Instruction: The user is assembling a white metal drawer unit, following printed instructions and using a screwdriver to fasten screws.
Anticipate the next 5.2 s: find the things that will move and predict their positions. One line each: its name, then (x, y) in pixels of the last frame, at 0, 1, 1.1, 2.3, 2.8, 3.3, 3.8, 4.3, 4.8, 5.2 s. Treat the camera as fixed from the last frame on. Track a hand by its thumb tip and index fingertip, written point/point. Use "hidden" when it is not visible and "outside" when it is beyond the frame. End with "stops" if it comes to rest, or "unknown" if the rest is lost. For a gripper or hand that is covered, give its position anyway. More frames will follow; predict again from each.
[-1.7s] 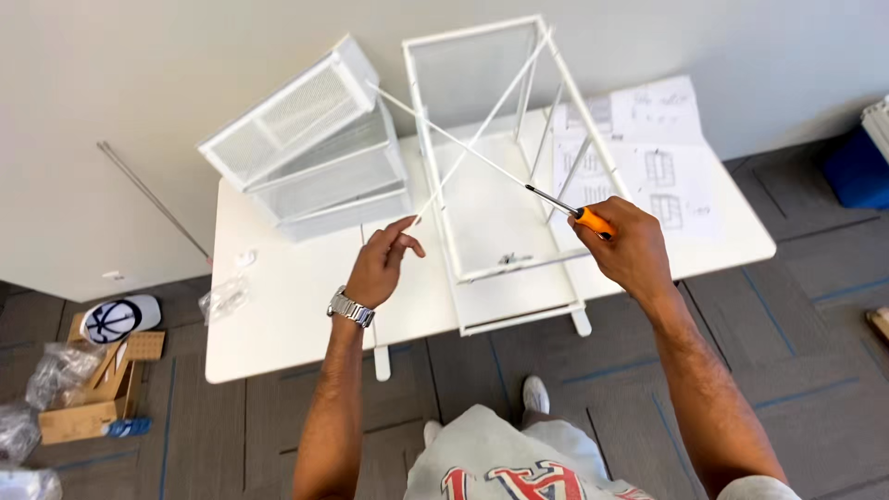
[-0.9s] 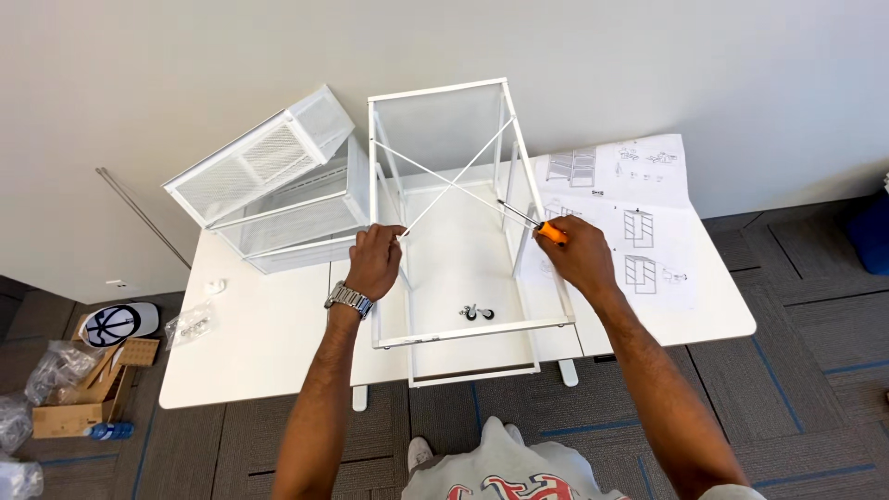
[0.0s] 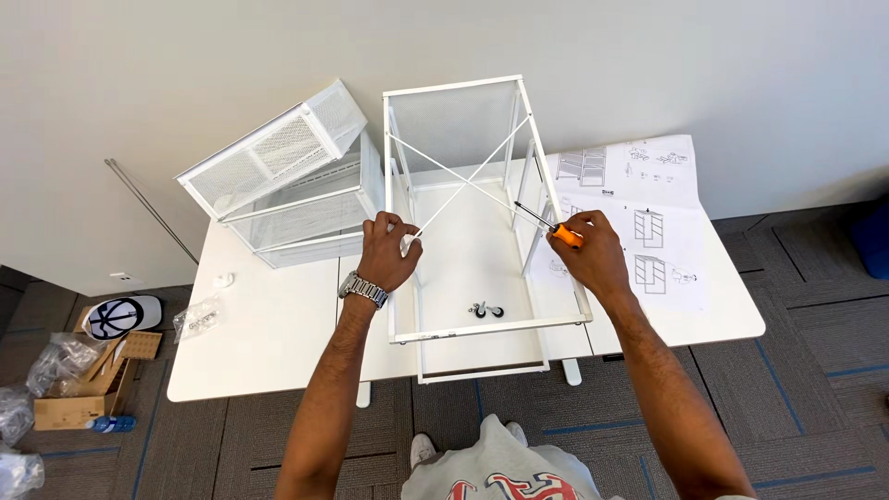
orange-handled screwdriver: (554, 229) (584, 336) (577, 340) (572, 326) (574, 336) (571, 346) stops
small silver screw: hidden hidden hidden hidden (356, 272) (388, 259) stops
left hand: (416, 244)/(417, 237) (394, 364)/(408, 377) (418, 356)/(424, 367) (437, 333)/(439, 327) (348, 274)/(345, 266) (380, 262)/(381, 252) stops
right hand: (554, 241)/(559, 232) (578, 337)/(579, 338) (570, 342)/(574, 342) (563, 327)/(563, 329) (567, 334)/(567, 333) (562, 346)/(561, 347) stops

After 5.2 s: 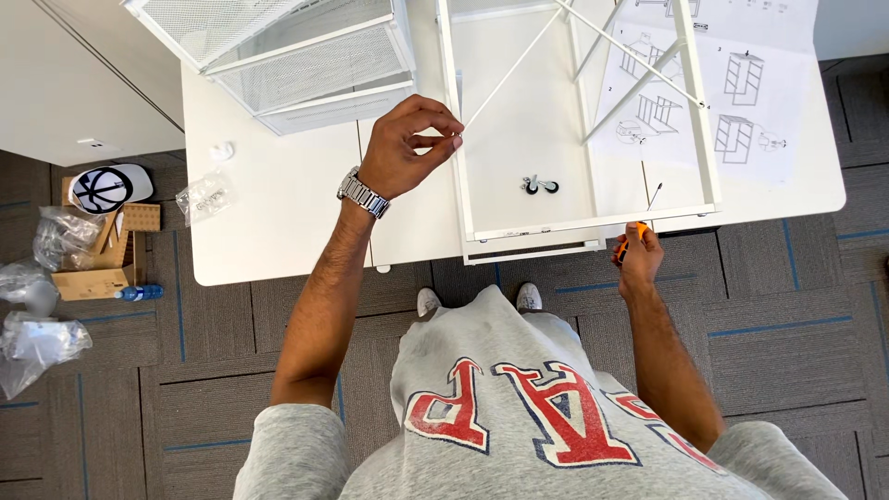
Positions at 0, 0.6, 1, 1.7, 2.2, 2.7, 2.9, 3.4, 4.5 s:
orange-handled screwdriver: (642, 225) (640, 226) (636, 226) (644, 233) (645, 215) (633, 208) (636, 207) (644, 211) (654, 210)
left hand: (460, 139)/(461, 125) (441, 131)/(444, 102) (438, 209)/(435, 222) (517, 198)/(522, 188) (501, 204)/(503, 199) (567, 270)/(572, 264) (651, 266)/(668, 259) (685, 101)/(698, 91) (684, 100)/(685, 97)
right hand: (633, 225)/(629, 228) (632, 227)/(629, 229) (627, 225)/(624, 227) (635, 232)/(634, 240) (637, 217)/(634, 218) (624, 209)/(622, 208) (630, 213)/(627, 212) (635, 212)/(633, 213) (647, 210)/(642, 208)

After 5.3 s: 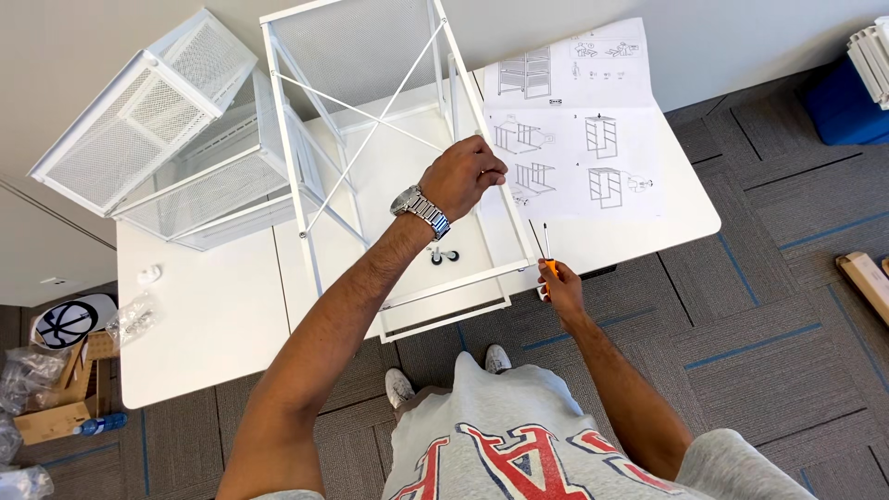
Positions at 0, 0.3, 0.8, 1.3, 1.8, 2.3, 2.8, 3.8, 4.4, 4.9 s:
orange-handled screwdriver: (550, 262) (551, 263) (550, 263) (551, 263) (551, 264) (552, 261) (553, 253) (552, 257) (548, 247) (559, 170)
left hand: (500, 178)/(500, 172) (496, 175)/(496, 173) (500, 176)/(497, 172) (499, 178)/(497, 174) (498, 177)/(499, 176) (495, 174)/(500, 171) (496, 175)/(497, 172) (486, 167)/(489, 159) (255, 184)/(251, 167) (291, 241)/(288, 219)
right hand: (542, 265)/(541, 263) (543, 265)/(542, 263) (543, 265)/(542, 264) (543, 265)/(542, 263) (543, 266)/(542, 265) (548, 267)/(546, 264) (552, 264)/(554, 255) (552, 266)/(553, 257) (555, 253)/(558, 248) (572, 188)/(577, 183)

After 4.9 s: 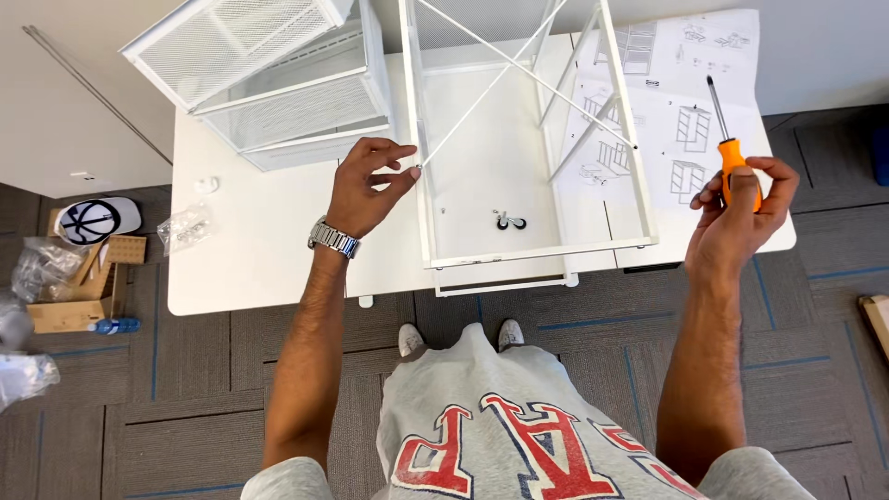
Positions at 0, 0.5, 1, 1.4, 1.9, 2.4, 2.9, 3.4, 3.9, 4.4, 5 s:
orange-handled screwdriver: (731, 150) (602, 136) (494, 127) (439, 109) (420, 118) (407, 122) stops
small silver screw: (418, 167) (421, 169) (423, 168) (418, 170) (419, 174) (401, 174) (413, 173) stops
left hand: (417, 174)/(416, 150) (418, 176)/(419, 161) (418, 177)/(419, 164) (416, 184)/(414, 160) (415, 184)/(410, 159) (414, 196)/(407, 167) (418, 180)/(418, 168) stops
right hand: (741, 172)/(749, 167) (604, 171)/(619, 143) (499, 130)/(511, 103) (439, 105)/(450, 66) (420, 118)/(420, 82) (407, 125)/(400, 91) (411, 125)/(406, 90) (410, 126)/(405, 93) (410, 129)/(405, 95) (401, 142)/(404, 103) (373, 143)/(424, 95)

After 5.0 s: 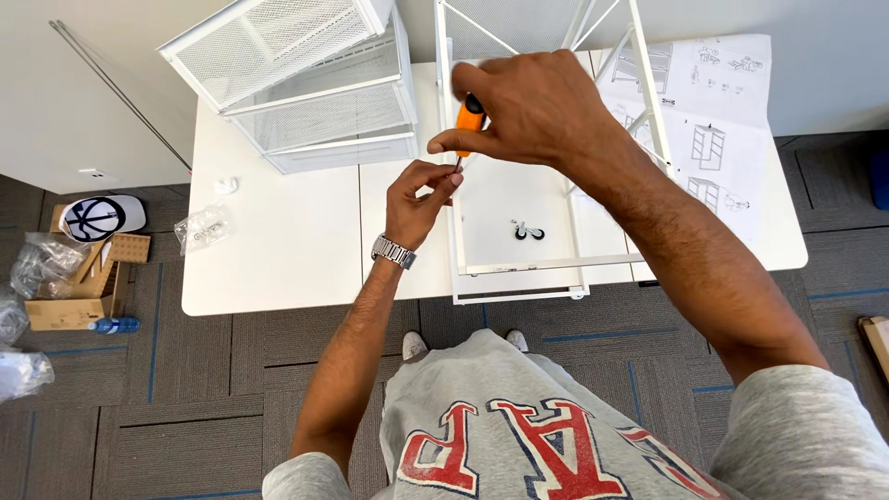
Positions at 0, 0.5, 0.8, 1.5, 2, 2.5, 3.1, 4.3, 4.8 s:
left hand: (456, 179)/(457, 169) (453, 184)/(448, 159) (450, 230)/(449, 226) (458, 241)/(454, 236) (463, 233)/(466, 242) stops
right hand: (430, 145)/(480, 101) (472, 118)/(449, 108) (458, 143)/(484, 105) (473, 105)/(440, 98) (487, 129)/(476, 124) (454, 122)/(443, 131) (442, 137)/(440, 126) (449, 131)/(467, 108) (458, 134)/(457, 112)

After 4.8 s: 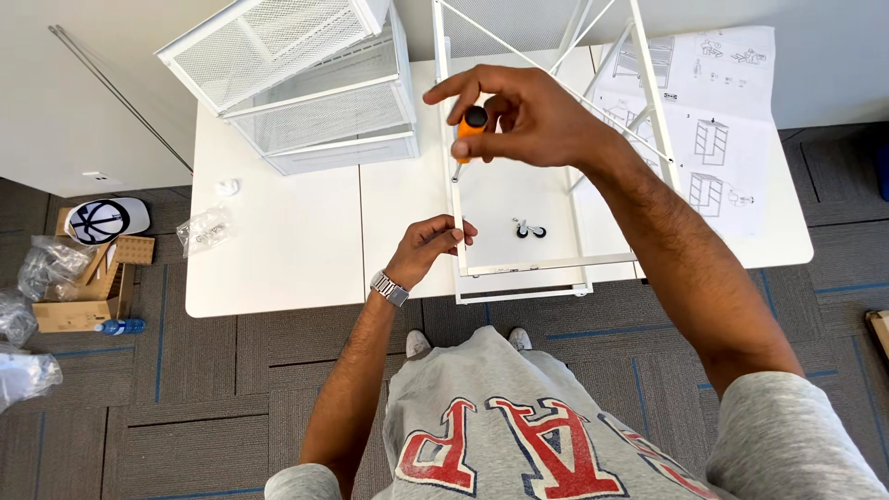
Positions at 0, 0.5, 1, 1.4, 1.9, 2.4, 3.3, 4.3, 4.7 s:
right hand: (454, 137)/(453, 114) (463, 125)/(438, 105) (476, 121)/(433, 105) (460, 126)/(452, 122) (447, 130)/(447, 119) (449, 134)/(454, 111) (469, 125)/(432, 117) (448, 125)/(439, 121) (451, 135)/(435, 119)

